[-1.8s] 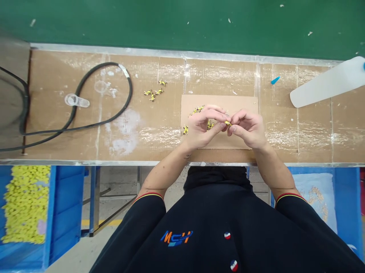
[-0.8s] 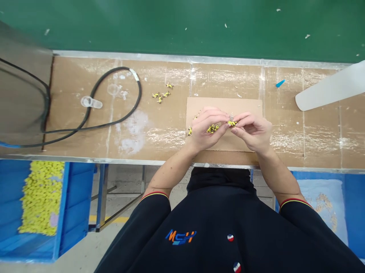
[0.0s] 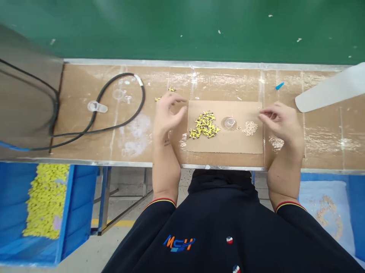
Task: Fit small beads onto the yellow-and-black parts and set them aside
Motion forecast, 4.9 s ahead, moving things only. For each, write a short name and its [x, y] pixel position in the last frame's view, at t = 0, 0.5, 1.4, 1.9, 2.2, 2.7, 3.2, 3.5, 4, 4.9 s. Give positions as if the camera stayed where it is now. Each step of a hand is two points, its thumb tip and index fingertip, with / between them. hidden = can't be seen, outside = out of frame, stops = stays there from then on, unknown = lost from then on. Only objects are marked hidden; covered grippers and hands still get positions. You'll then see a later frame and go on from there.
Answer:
small beige bead: hidden hidden hidden [254, 118] [244, 121] [236, 129] [236, 128] [237, 128] [237, 131] [233, 129]
left hand: [183, 108]/[185, 103] [201, 117]/[206, 115] [200, 111]/[205, 110] [199, 107]/[208, 112] [223, 126]/[227, 126] [237, 133]/[235, 133] [237, 132]/[236, 132] [238, 133]/[236, 132] [237, 134]/[238, 133] [234, 130]/[229, 133]
right hand: [259, 116]/[258, 116] [247, 124]/[245, 126] [254, 121]/[254, 119] [254, 119]/[258, 114] [244, 126]/[250, 116] [235, 134]/[242, 120] [235, 129]/[235, 123] [238, 128]/[235, 128] [236, 135]/[238, 132] [233, 131]/[232, 131]

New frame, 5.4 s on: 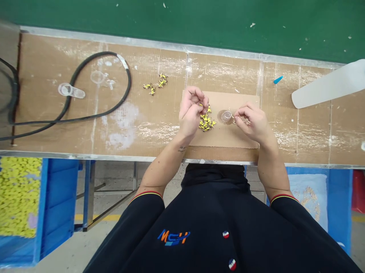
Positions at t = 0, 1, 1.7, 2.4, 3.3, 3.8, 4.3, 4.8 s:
yellow-and-black part: [201, 105] [206, 99] [220, 108] [223, 114] [230, 124] [230, 124] [229, 124] [227, 127]
small beige bead: [233, 115] [231, 117] [241, 115] [246, 117] [233, 120] hidden hidden hidden
left hand: [205, 107]/[201, 99] [210, 102]/[210, 89] [225, 112]/[222, 104] [230, 120]/[226, 104] [233, 122]/[231, 115] [233, 123]/[230, 118] [233, 124]/[230, 119] [234, 125]/[229, 121]
right hand: [236, 117]/[234, 120] [233, 118]/[231, 120] [242, 115]/[241, 118] [246, 118]/[245, 120] [234, 123]/[234, 125] [233, 123]/[232, 125] [232, 122]/[231, 125] [232, 123]/[230, 128]

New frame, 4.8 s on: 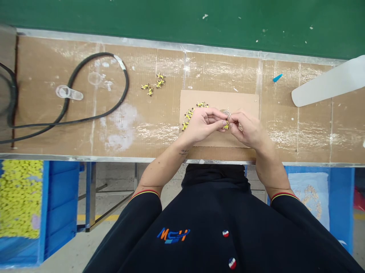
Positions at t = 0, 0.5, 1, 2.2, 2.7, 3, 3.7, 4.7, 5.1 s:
left hand: [233, 125]/[227, 121] [232, 127]/[226, 122] [231, 128]/[225, 124] [232, 128]/[229, 126] [234, 130]/[230, 128] [235, 134]/[231, 130] [167, 91]/[171, 88] [193, 111]/[198, 109] [190, 108]/[197, 101]
right hand: [231, 123]/[229, 127] [229, 123]/[226, 128] [228, 125]/[226, 130] [230, 125]/[232, 130] [230, 125]/[234, 132] [229, 127]/[235, 133] [252, 115]/[249, 114] [239, 125]/[238, 127] [245, 123]/[245, 126]

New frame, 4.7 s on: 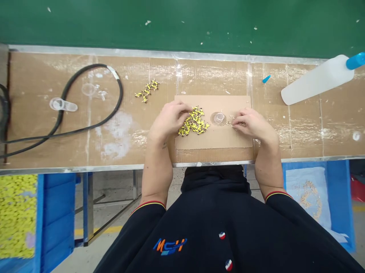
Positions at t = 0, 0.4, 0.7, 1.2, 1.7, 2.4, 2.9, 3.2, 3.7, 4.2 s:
yellow-and-black part: hidden hidden [186, 110] [189, 111] hidden hidden [184, 104] [186, 102] hidden hidden
small beige bead: hidden hidden [241, 118] [240, 120] [232, 123] [222, 127] [223, 119] stops
left hand: [188, 115]/[193, 113] [185, 112]/[191, 105] [183, 110]/[189, 110] [188, 111]/[200, 109] [223, 127]/[221, 127] [225, 127]/[218, 132] [192, 105]/[184, 99] [197, 101]/[193, 99] [195, 99]/[199, 92] [190, 95]/[194, 109]
right hand: [234, 126]/[233, 128] [239, 123]/[239, 126] [243, 122]/[243, 122] [240, 121]/[241, 122] [232, 125]/[233, 124] [221, 130]/[222, 130] [224, 120]/[224, 123] stops

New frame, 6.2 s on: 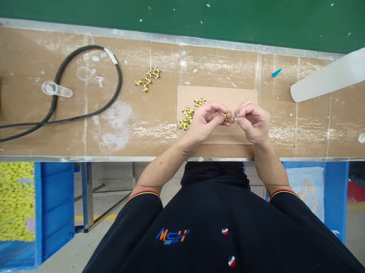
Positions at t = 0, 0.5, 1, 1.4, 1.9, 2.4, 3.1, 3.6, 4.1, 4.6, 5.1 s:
yellow-and-black part: [225, 117] [229, 119] [229, 118] [229, 119] [229, 118] [228, 118] [230, 118] [229, 117] [227, 118] [161, 84] [133, 82]
left hand: [230, 117]/[226, 114] [231, 122]/[228, 116] [231, 123]/[229, 117] [230, 122]/[232, 117] [227, 121]/[231, 114] [227, 123]/[232, 109] [228, 124]/[229, 118] [225, 121]/[227, 116] [223, 120]/[227, 117] [160, 87]/[162, 85] [186, 106]/[190, 97]
right hand: [236, 119]/[237, 121] [232, 119]/[231, 121] [230, 118]/[230, 121] [229, 118]/[230, 120] [229, 118]/[230, 122] [228, 121]/[231, 123] [230, 126]/[234, 126] [226, 126]/[229, 122] [225, 126]/[227, 124] [241, 114]/[243, 102] [241, 118]/[239, 113]

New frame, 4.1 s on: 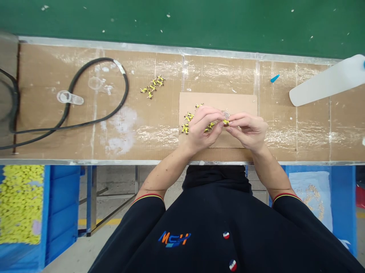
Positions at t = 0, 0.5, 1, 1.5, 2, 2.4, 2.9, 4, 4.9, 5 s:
yellow-and-black part: [226, 123] [164, 91] [138, 90] stops
yellow-and-black part: hidden hidden hidden hidden hidden hidden [201, 109] [193, 105] hidden hidden
small beige bead: hidden hidden hidden hidden [247, 108] [248, 103] [248, 105] [243, 112] [232, 123] [230, 126]
left hand: [223, 124]/[226, 121] [163, 94]/[165, 91] [188, 111]/[192, 102] [195, 109]/[198, 109] [196, 112]/[200, 109] [199, 111]/[202, 107] [197, 110]/[200, 111] [190, 97]/[195, 100] [226, 123]/[229, 128] [230, 126]/[230, 129]
right hand: [225, 130]/[227, 128] [240, 119]/[242, 107] [241, 121]/[240, 117] [237, 116]/[236, 119] [249, 110]/[247, 112] [249, 107]/[245, 104] [248, 108]/[246, 107] [242, 113]/[244, 113] [230, 129]/[232, 127] [229, 130]/[230, 128]

